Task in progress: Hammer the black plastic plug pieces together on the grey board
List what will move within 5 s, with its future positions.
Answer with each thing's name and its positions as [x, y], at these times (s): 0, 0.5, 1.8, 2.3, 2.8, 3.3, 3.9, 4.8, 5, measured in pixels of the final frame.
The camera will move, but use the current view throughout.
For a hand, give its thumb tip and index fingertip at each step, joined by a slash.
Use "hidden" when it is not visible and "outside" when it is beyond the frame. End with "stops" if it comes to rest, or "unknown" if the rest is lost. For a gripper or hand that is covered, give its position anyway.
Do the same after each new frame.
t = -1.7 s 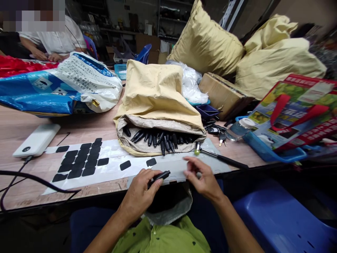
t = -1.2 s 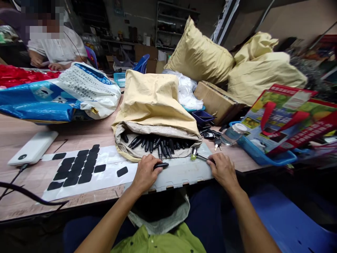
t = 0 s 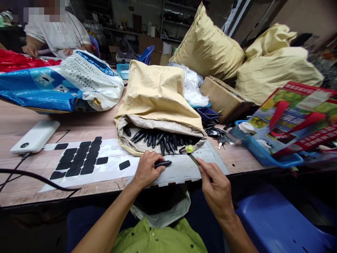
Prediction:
small mallet with yellow tip and black handle: [201, 167] [193, 168] [210, 157] [208, 153] [208, 153] [208, 154] [208, 154] [193, 169] [188, 172]
black plastic plug piece: [163, 164] [162, 162] [173, 198] hidden hidden hidden hidden hidden hidden
black plastic plug piece: hidden hidden hidden hidden hidden hidden [161, 150] [164, 162] [161, 163]
left hand: [163, 166]/[164, 162] [164, 164]/[165, 160] [170, 196]/[173, 193] [166, 193]/[167, 182] [139, 131]/[137, 133] [137, 132]/[133, 135] [162, 151]/[161, 146] [166, 164]/[166, 161] [166, 164]/[166, 163]
right hand: [200, 168]/[194, 158] [193, 168]/[187, 159] [207, 158]/[202, 156] [205, 155]/[201, 151] [205, 156]/[201, 151] [205, 156]/[201, 151] [203, 156]/[200, 149] [191, 170]/[183, 159] [189, 172]/[178, 161]

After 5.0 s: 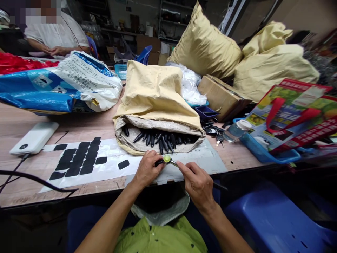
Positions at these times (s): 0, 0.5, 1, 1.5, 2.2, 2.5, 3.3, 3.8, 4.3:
small mallet with yellow tip and black handle: [187, 169] [204, 161] [203, 158] stops
black plastic plug piece: [161, 162] [164, 160] [160, 156] [162, 157] [155, 146] [161, 151] hidden hidden hidden
black plastic plug piece: hidden hidden hidden hidden hidden hidden hidden [154, 149] [160, 160]
left hand: [165, 162]/[165, 161] [164, 159]/[164, 164] [156, 151]/[160, 162] [160, 154]/[157, 163] [156, 145]/[154, 145] [162, 155]/[161, 154] [166, 165]/[164, 168] [155, 153]/[153, 151] [162, 161]/[162, 157]
right hand: [188, 169]/[177, 159] [199, 160]/[194, 153] [198, 157]/[194, 153] stops

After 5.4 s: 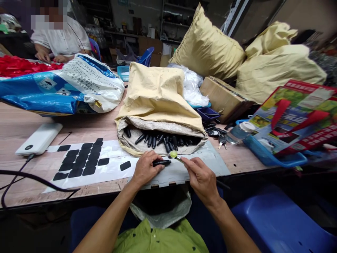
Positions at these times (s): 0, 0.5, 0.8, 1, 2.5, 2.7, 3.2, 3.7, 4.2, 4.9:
small mallet with yellow tip and black handle: [192, 167] [204, 158] stops
black plastic plug piece: [162, 163] [161, 158] [162, 158] [162, 160] [167, 166] [169, 169] [166, 167] [165, 166] [164, 167] [162, 167]
left hand: [162, 165]/[163, 161] [159, 155]/[158, 164] [160, 155]/[157, 165] [161, 156]/[159, 164] [167, 164]/[170, 164] [165, 168]/[169, 167] [163, 167]/[165, 168] [162, 167]/[164, 165] [161, 167]/[163, 167] [158, 168]/[160, 171]
right hand: [188, 165]/[181, 157] [199, 158]/[194, 156] [198, 157]/[195, 147] [177, 163]/[174, 150] [170, 169]/[170, 170] [167, 173]/[168, 168] [164, 170]/[167, 167] [163, 169]/[168, 168] [163, 168]/[168, 169] [161, 170]/[164, 169]

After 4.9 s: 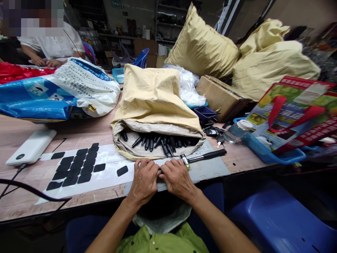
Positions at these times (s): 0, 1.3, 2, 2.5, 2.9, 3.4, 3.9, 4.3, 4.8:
small mallet with yellow tip and black handle: [204, 157] [204, 157] [204, 157] [204, 157] [204, 157] [204, 157] [204, 157] [204, 157] [207, 168]
black plastic plug piece: hidden hidden hidden hidden hidden hidden hidden [162, 148] [164, 164]
left hand: [157, 171]/[158, 174] [157, 170]/[158, 175] [160, 172]/[160, 170] [161, 173]/[162, 171] [157, 173]/[162, 173] [161, 177]/[165, 175] [150, 149]/[149, 147] [164, 152]/[160, 152] [164, 168]/[163, 163]
right hand: [160, 173]/[163, 172] [158, 176]/[161, 173] [162, 169]/[162, 171] [161, 170]/[165, 174] [160, 169]/[166, 178] [164, 172]/[170, 182] [165, 215]/[168, 202] [206, 160]/[198, 152] [205, 167]/[201, 164]

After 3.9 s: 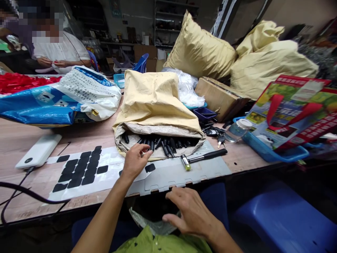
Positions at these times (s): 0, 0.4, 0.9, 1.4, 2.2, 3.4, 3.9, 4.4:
small mallet with yellow tip and black handle: [204, 157] [204, 157] [207, 168] [183, 173] [197, 167] [206, 164] [210, 164] [210, 164]
black plastic plug piece: hidden [163, 149] [164, 165] [163, 164] [164, 163] [162, 164] [166, 167] [166, 168]
left hand: [151, 150]/[150, 148] [165, 153]/[161, 153] [165, 169]/[164, 164] [164, 167]/[162, 163] [163, 167]/[161, 163] [168, 165]/[164, 163] [167, 169]/[167, 166] [166, 169]/[167, 167]
right hand: [167, 215]/[170, 203] [207, 160]/[198, 152] [206, 167]/[202, 164] [184, 175]/[176, 161] [197, 168]/[192, 157] [202, 162]/[199, 155] [169, 170]/[167, 163] [169, 170]/[168, 169]

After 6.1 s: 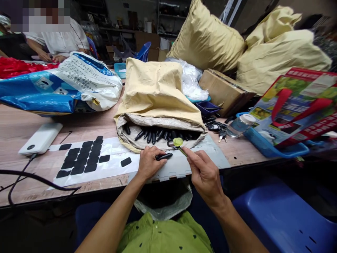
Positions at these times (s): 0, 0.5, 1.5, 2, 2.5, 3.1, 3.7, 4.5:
small mallet with yellow tip and black handle: [190, 158] [191, 157] [190, 162] [200, 161] [196, 163] [192, 162] [213, 160] [220, 153]
left hand: [165, 159]/[167, 154] [165, 159]/[166, 156] [165, 160]/[166, 156] [166, 157]/[168, 155] [164, 154]/[166, 155] [165, 158]/[165, 154] [164, 154]/[165, 155] [163, 152]/[162, 159]
right hand: [190, 160]/[182, 147] [192, 158]/[185, 145] [190, 163]/[182, 153] [199, 158]/[193, 149] [195, 161]/[189, 152] [192, 160]/[186, 151] [210, 157]/[206, 150] [168, 161]/[167, 154]

